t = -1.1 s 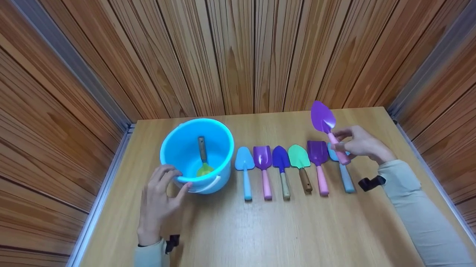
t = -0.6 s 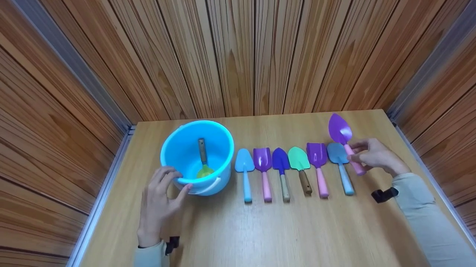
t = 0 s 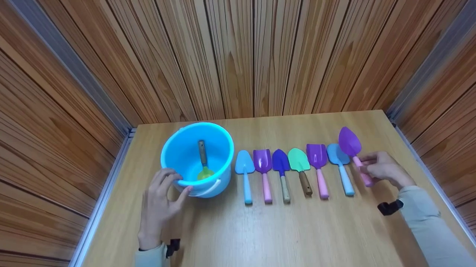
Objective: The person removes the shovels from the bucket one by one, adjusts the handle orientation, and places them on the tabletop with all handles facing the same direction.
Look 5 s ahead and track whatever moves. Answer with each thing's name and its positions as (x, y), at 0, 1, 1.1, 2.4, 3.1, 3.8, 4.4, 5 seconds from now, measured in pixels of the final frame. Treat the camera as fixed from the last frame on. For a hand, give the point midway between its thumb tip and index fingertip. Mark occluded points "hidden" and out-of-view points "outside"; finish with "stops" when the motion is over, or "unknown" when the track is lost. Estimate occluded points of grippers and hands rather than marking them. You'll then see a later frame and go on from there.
purple pointed shovel with pink handle: (354, 155) (364, 166) stops
right hand: (363, 164) (373, 175) (373, 175) (331, 142) (245, 131) (202, 157) (204, 165) (214, 164)

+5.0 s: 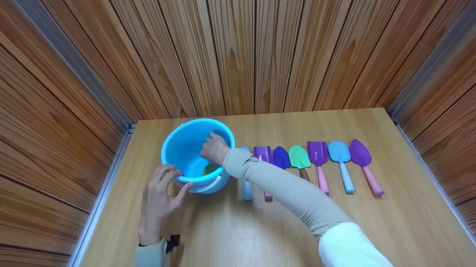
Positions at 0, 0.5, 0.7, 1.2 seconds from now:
right hand: (215, 160) (214, 154) (215, 149) unknown

